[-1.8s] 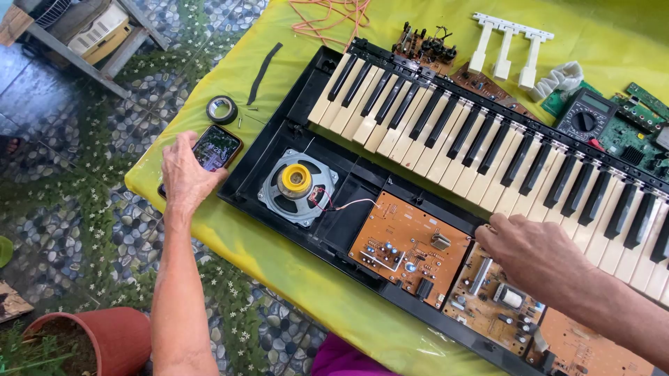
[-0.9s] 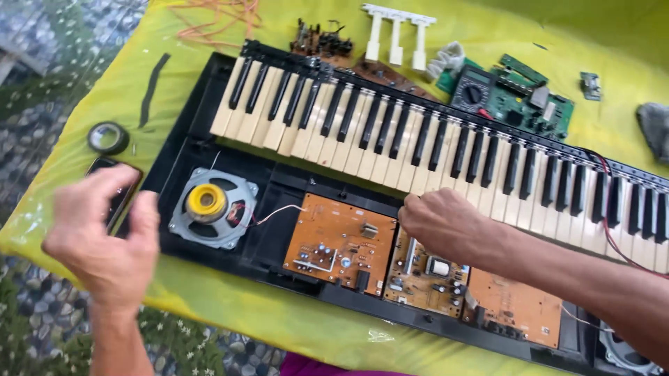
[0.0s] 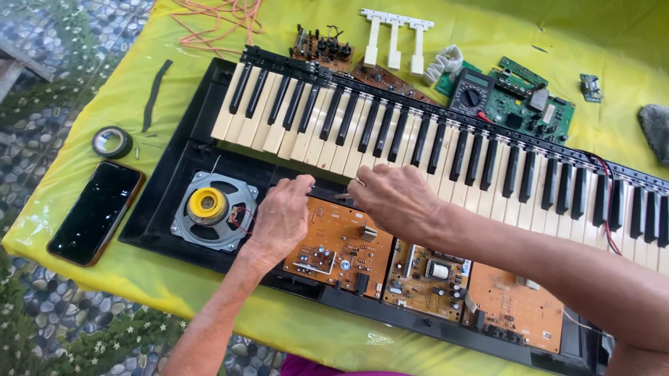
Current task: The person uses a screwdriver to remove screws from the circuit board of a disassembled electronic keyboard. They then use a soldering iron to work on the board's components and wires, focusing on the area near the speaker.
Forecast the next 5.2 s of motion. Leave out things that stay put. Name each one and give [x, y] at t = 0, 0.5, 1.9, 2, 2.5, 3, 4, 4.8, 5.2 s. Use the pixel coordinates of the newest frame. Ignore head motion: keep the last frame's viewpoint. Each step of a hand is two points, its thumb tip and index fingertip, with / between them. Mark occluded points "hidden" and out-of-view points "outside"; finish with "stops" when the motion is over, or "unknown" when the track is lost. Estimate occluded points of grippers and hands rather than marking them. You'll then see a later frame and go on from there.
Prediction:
clear-handled tester screwdriver: [347, 195] [336, 189] [343, 183] [345, 184] [357, 188] [360, 183] [357, 194] [353, 191] [349, 198]
left hand: [300, 203]/[311, 185] [299, 203]/[308, 184] [307, 193]/[313, 187] [309, 193]/[313, 190] [310, 191]/[313, 189] [317, 173]/[317, 181] [338, 200]/[345, 197] [335, 217]/[344, 216] [333, 232]/[335, 232]
right hand: [365, 196]/[367, 194] [353, 189]/[352, 186] [349, 186]/[359, 183] [351, 188]/[361, 187] [364, 192]/[373, 187] [367, 186]/[376, 187] [338, 201]/[337, 196] [355, 203]/[355, 202] [355, 210]/[355, 208]

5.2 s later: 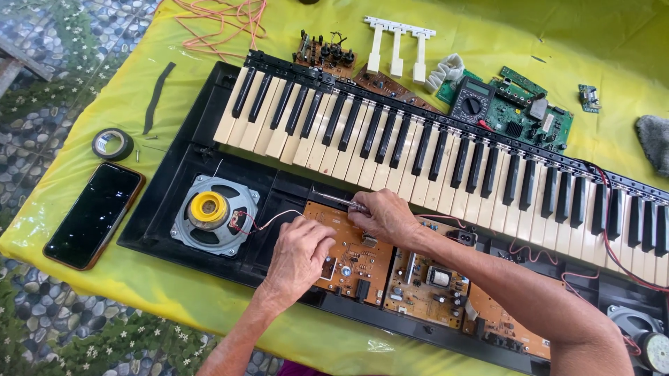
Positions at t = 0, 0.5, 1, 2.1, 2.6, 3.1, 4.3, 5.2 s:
clear-handled tester screwdriver: [349, 204] [354, 199] [357, 202] [378, 217] [373, 218] hidden hidden hidden
left hand: [333, 238]/[335, 238] [332, 238]/[335, 237] [334, 238]/[335, 236] [340, 217]/[346, 218] [339, 218]/[344, 221] [342, 221]/[340, 225] [341, 222]/[335, 226] [335, 210]/[345, 217]
right hand: [355, 216]/[355, 213] [354, 216]/[356, 212] [355, 216]/[360, 212] [382, 220]/[385, 213] [377, 218]/[387, 216] [364, 213]/[368, 217] [360, 199]/[357, 200] [369, 209]/[369, 211]

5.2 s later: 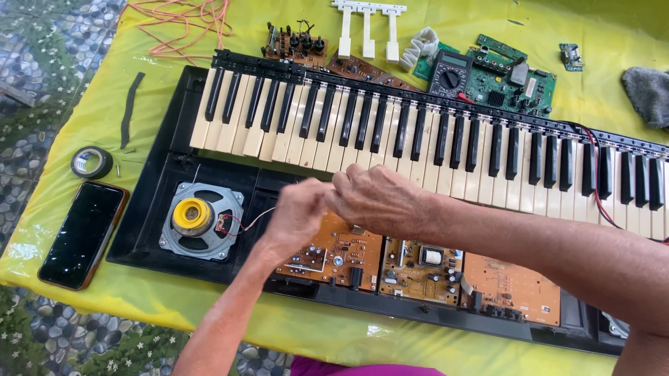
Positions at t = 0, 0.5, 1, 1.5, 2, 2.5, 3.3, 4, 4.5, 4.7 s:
clear-handled tester screwdriver: hidden hidden [359, 188] [354, 158] [309, 166] [296, 169] [278, 192] [281, 200] [293, 181] [290, 189]
left hand: [324, 201]/[334, 207] [298, 185]/[296, 183] [296, 189]/[300, 181] [312, 181]/[308, 184] [300, 180]/[293, 176] [283, 199]/[281, 184] [256, 189]/[276, 177] [286, 196]/[291, 198] [284, 236]/[294, 233] [288, 240]/[291, 237]
right hand: [355, 196]/[356, 198] [366, 212]/[368, 213] [379, 190]/[391, 192] [350, 172]/[358, 165] [300, 182]/[300, 177] [295, 187]/[293, 191] [286, 197]/[286, 194] [285, 197]/[283, 193] [297, 196]/[300, 193] [297, 197]/[303, 193]

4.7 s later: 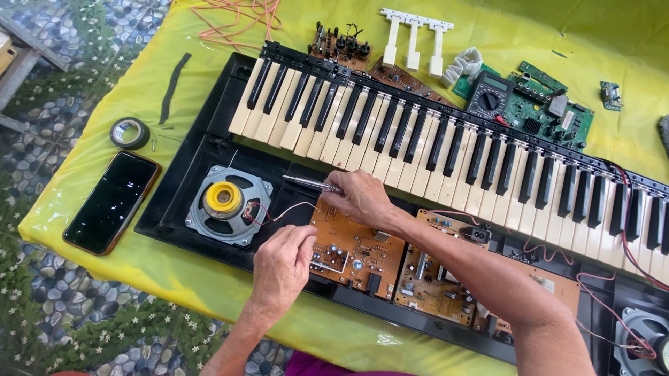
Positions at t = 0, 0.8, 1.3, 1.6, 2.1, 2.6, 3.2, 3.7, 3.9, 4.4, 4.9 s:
clear-handled tester screwdriver: [317, 185] [317, 177] [316, 180] [312, 186] [315, 179] [310, 190] [306, 191] [334, 182] [357, 193] [348, 192] [346, 193]
left hand: [312, 235]/[315, 232] [318, 237]/[316, 232] [316, 239]/[316, 231] [315, 238]/[315, 229] [315, 237]/[314, 228] [315, 239]/[314, 229] [315, 238]/[314, 229] [320, 236]/[316, 225] [327, 225]/[324, 209] [323, 213]/[321, 173] [320, 214]/[319, 176]
right hand: [322, 194]/[328, 192] [324, 192]/[326, 188] [321, 194]/[328, 190] [319, 197]/[327, 188] [320, 195]/[325, 190] [324, 192]/[330, 189] [325, 188]/[329, 193] [349, 190]/[352, 185] [364, 190]/[365, 186] [357, 193]/[357, 188] [355, 194]/[359, 192]

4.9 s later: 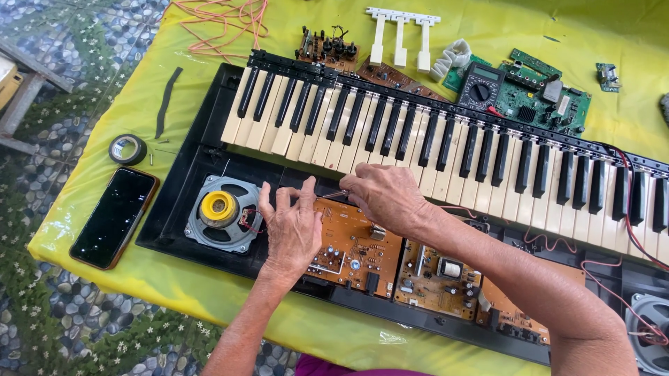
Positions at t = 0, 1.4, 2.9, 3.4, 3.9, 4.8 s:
clear-handled tester screwdriver: [340, 194] hidden hidden hidden hidden [593, 226]
left hand: [317, 216]/[313, 179] [300, 215]/[304, 196] [298, 217]/[308, 198] [296, 219]/[308, 204] [295, 205]/[296, 183] [404, 231]/[405, 228]
right hand: [349, 195]/[353, 192] [319, 190]/[323, 189] [307, 196]/[308, 194] [318, 195]/[324, 199] [310, 195]/[319, 199] [601, 232]/[609, 228]

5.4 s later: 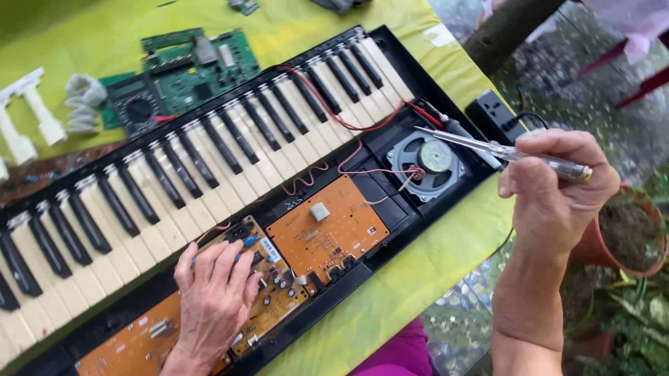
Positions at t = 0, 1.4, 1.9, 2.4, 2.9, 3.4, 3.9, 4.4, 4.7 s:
clear-handled tester screwdriver: [512, 155] [361, 170] [363, 161] [329, 183] [328, 184] [335, 182] [333, 182] stops
left hand: [258, 270]/[250, 254] [226, 277]/[228, 276] [205, 269]/[205, 260] [270, 325]/[274, 317] [266, 316]/[261, 320] [261, 232]/[261, 227] [264, 226]/[264, 229] [272, 231]/[270, 230] [268, 235]/[270, 233]
right hand: [522, 153]/[528, 146] [356, 174]/[366, 165] [351, 168]/[365, 160] [294, 202]/[292, 204] [295, 193]/[298, 197] [297, 197]/[298, 193] [298, 204]/[296, 193] [293, 202]/[301, 195] [292, 203]/[302, 198]

